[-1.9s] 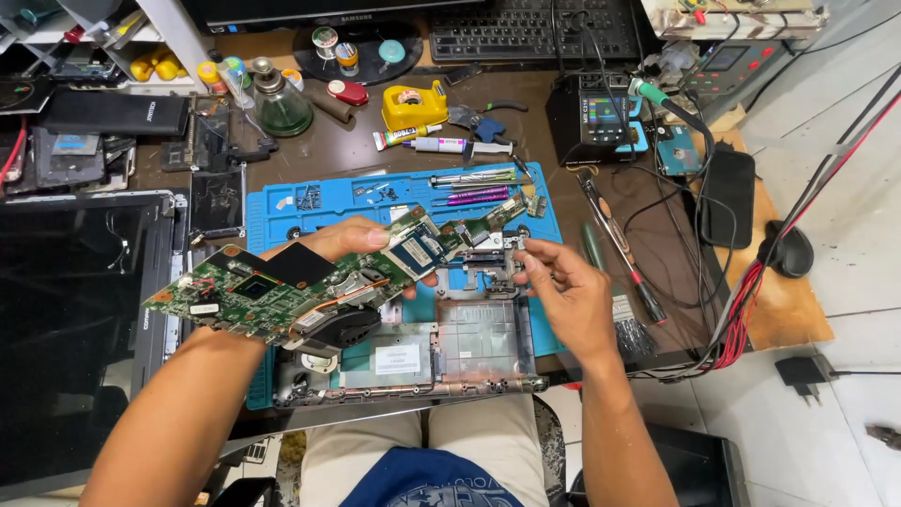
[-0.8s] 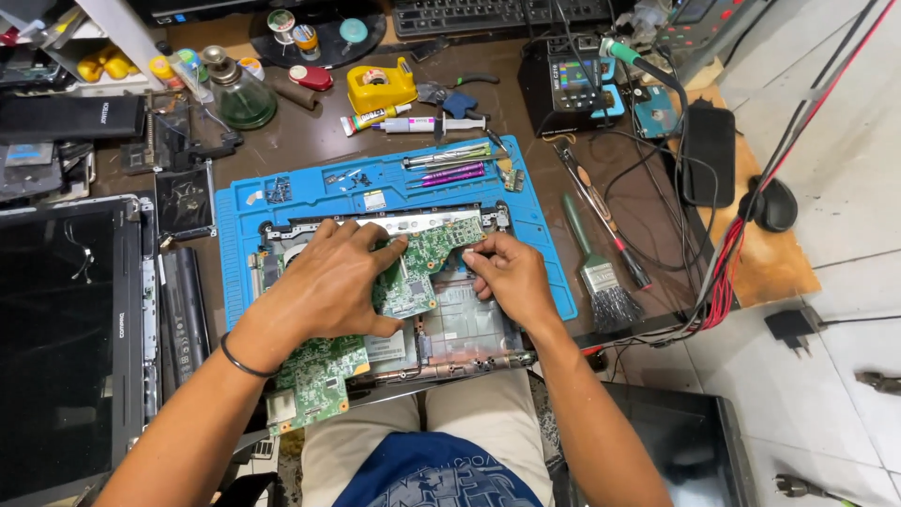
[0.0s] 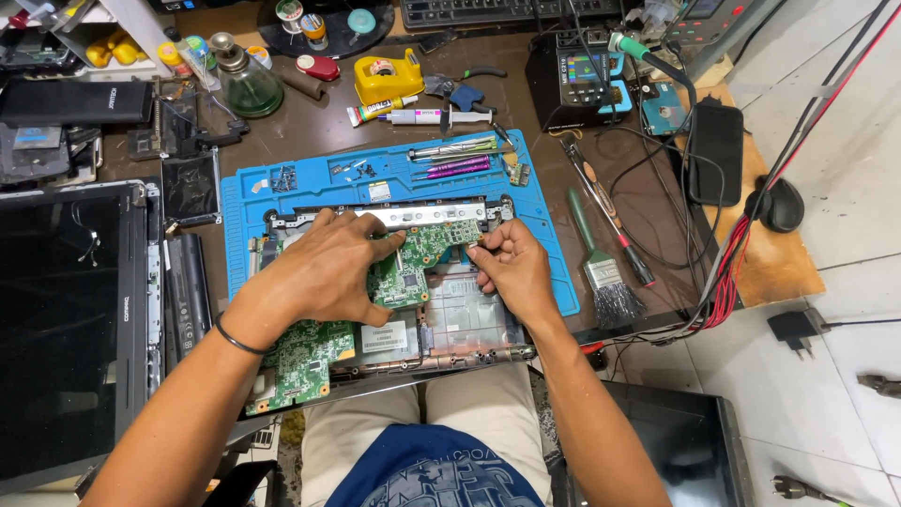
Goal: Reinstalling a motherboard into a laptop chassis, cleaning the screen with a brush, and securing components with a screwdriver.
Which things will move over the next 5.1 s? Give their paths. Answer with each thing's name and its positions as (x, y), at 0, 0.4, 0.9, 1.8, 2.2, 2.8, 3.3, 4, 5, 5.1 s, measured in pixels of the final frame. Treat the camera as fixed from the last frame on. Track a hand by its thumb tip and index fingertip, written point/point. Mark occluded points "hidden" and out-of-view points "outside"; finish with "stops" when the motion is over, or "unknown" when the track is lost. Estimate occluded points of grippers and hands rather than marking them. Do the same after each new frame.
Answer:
green laptop motherboard: (363, 293) (359, 293) (360, 290) (358, 292) (363, 291) (349, 271) (348, 248) (340, 258) (338, 292) (337, 287)
left hand: (386, 320)/(397, 243) (386, 321)/(396, 244) (384, 320)/(395, 242) (381, 318)/(390, 251) (383, 317)/(392, 253) (372, 295)/(394, 240) (102, 356)/(107, 358) (276, 390)/(275, 396) (308, 428)/(303, 408) (306, 427)/(304, 407)
right hand: (476, 251)/(492, 249) (471, 249)/(491, 240) (475, 249)/(482, 223) (464, 246)/(465, 246) (459, 255)/(463, 245) (422, 284)/(393, 199) (428, 270)/(418, 187) (420, 276)/(392, 227) (406, 290)/(381, 260) (406, 287)/(382, 254)

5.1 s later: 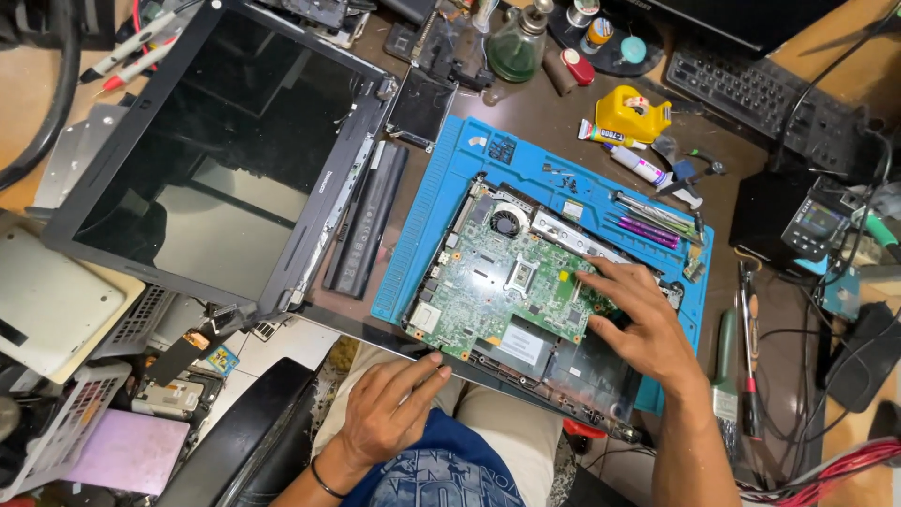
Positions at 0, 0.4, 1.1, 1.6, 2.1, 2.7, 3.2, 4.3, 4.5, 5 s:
green laptop motherboard: (518, 277) (577, 229) (526, 271) (514, 276) (509, 277) (508, 275) (512, 272) (525, 273) stops
left hand: (429, 384)/(447, 369) (427, 377)/(448, 364) (419, 384)/(441, 368) (420, 386)/(441, 369) (425, 386)/(442, 372) (431, 388)/(450, 362) (442, 389)/(458, 357) (437, 356)/(444, 346) (433, 345)/(442, 334) (424, 334)/(445, 322)
right hand: (589, 319)/(581, 276) (630, 298)/(642, 249) (593, 317)/(588, 283) (585, 318)/(571, 288) (582, 317)/(567, 285) (583, 319)/(564, 290) (587, 311)/(568, 284) (516, 379)/(515, 352) (478, 364)/(481, 348) (449, 348)/(457, 337)

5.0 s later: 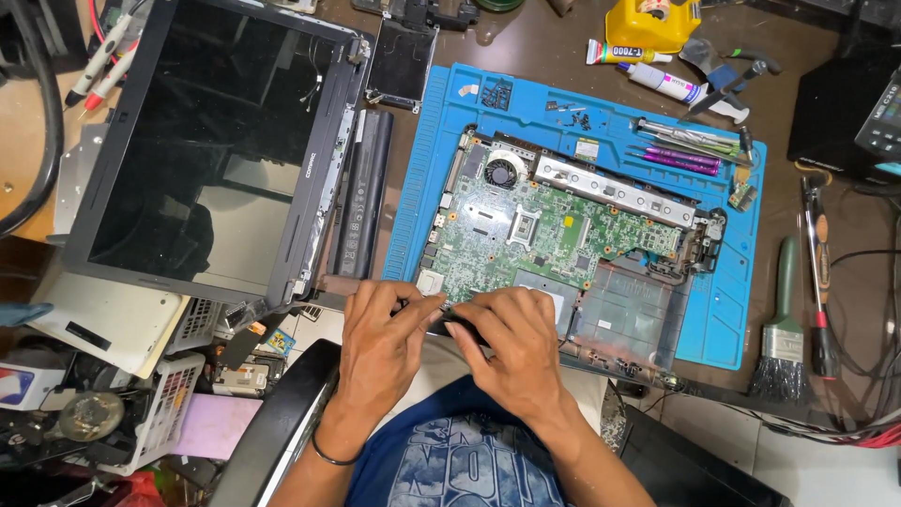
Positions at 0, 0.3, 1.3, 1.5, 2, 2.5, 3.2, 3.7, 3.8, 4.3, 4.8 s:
green laptop motherboard: (524, 230) (523, 230) (513, 231) (514, 230) (513, 230) (514, 228) (514, 230) (513, 232) (513, 233) (505, 234) (500, 233)
left hand: (427, 311)/(446, 296) (433, 313)/(444, 298) (437, 315)/(442, 305) (434, 310)/(439, 303) (433, 312)/(438, 307) (429, 326)/(433, 308) (419, 340)/(431, 306) (405, 336)/(432, 305) (404, 333)/(431, 305) (401, 339)/(405, 307) (417, 320)/(400, 307)
right hand: (449, 324)/(457, 312) (449, 318)/(449, 317) (446, 313)/(450, 318) (447, 311)/(451, 313) (444, 314)/(450, 315) (444, 307)/(452, 317) (443, 307)/(456, 319) (442, 309)/(454, 319) (445, 311)/(444, 304) (444, 328)/(432, 317) (439, 326)/(428, 313)

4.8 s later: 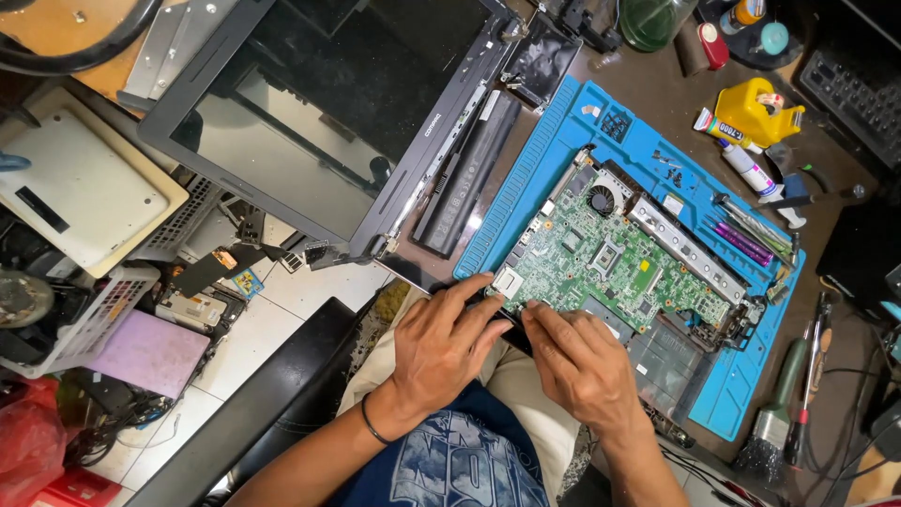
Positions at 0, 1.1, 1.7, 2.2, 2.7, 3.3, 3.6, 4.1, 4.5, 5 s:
green laptop motherboard: (602, 261) (608, 258) (626, 261) (627, 282) stops
laptop bottom chassis: (622, 292) (622, 292) (622, 292) (624, 295) (625, 306) (621, 313) (629, 313) (643, 312) stops
left hand: (513, 320)/(499, 301) (512, 317)/(501, 301) (525, 322)/(528, 289) (538, 268)/(537, 237) (520, 285)/(522, 248) (570, 235)/(544, 207) (572, 237)/(549, 207) (630, 438)/(698, 340) (591, 409)/(703, 342) (596, 417)/(710, 341)
right hand: (527, 332)/(526, 317) (532, 330)/(525, 311) (537, 350)/(537, 316) (622, 421)/(647, 386) (656, 429)/(649, 406) (723, 411)/(726, 397) (729, 402)/(727, 394) (752, 363)/(759, 326) (742, 360)/(744, 325) (739, 359)/(737, 321)

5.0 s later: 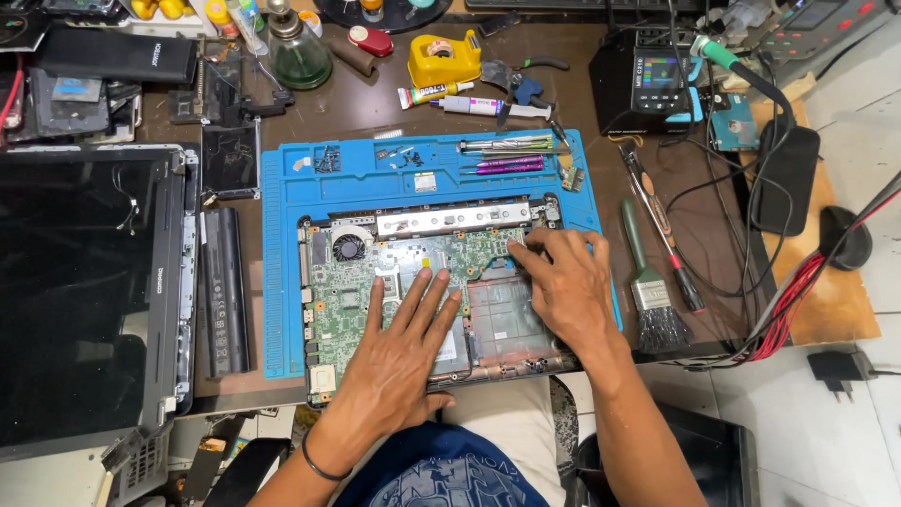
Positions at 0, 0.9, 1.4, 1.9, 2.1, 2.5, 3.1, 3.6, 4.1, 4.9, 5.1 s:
laptop bottom chassis: (434, 292) (434, 292) (434, 292) (434, 292) (434, 292) (431, 297) (424, 278) (451, 189) (443, 163) (427, 306) (428, 306)
left hand: (457, 406)/(461, 293) (464, 401)/(459, 290) (448, 399)/(454, 314) (425, 408)/(424, 316) (391, 407)/(377, 324) (373, 407)/(362, 332) (407, 354)/(415, 298) (399, 195)/(399, 130) (409, 134)/(361, 127) (396, 393)/(408, 366) (413, 411)/(409, 366)
right hand: (547, 269)/(511, 244) (542, 274)/(511, 247) (540, 393)/(529, 348) (546, 380)/(531, 352) (542, 379)/(526, 352) (540, 378)/(522, 356) (575, 334)/(582, 303) (600, 182)/(605, 138) (597, 136)/(597, 107) (537, 392)/(538, 367) (535, 393)/(533, 355)

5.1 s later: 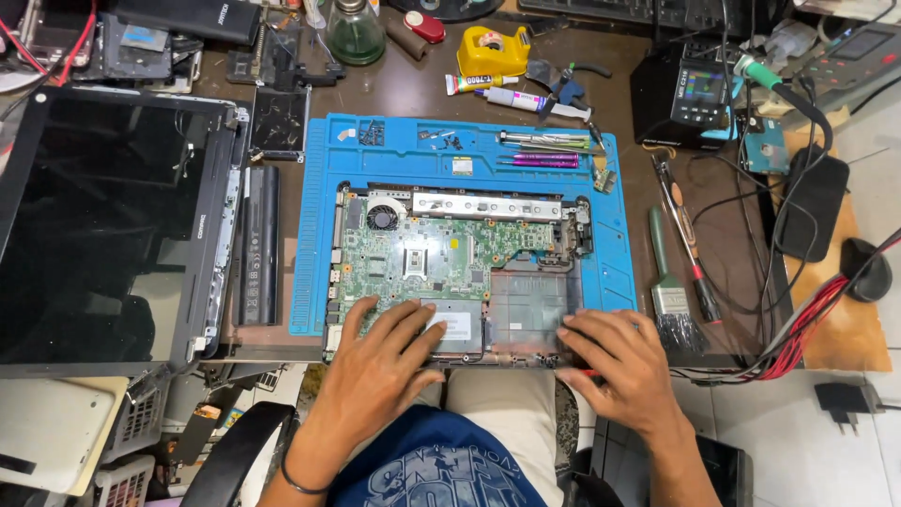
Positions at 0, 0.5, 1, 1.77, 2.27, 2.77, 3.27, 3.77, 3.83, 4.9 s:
laptop screen panel: (110, 228) (110, 228) (110, 228) (110, 228) (110, 228) (104, 237) (72, 239) (209, 245) (256, 239) (419, 269)
left hand: (435, 373)/(439, 326) (413, 321)/(397, 278) (385, 299)/(383, 270) (281, 277)/(272, 251) (53, 410)/(12, 400) (107, 370)/(106, 374) (96, 387)/(64, 394) (163, 430)/(138, 383) (187, 402)/(157, 359) (324, 300)/(354, 288)
right hand: (556, 368)/(559, 332) (498, 281)/(502, 243) (509, 296)/(509, 247) outside/(280, 497) (299, 171)/(338, 181) (185, 87)/(204, 92) (134, 67)/(167, 76) (374, 92)/(395, 122) (443, 106)/(457, 138) (655, 280)/(667, 269)

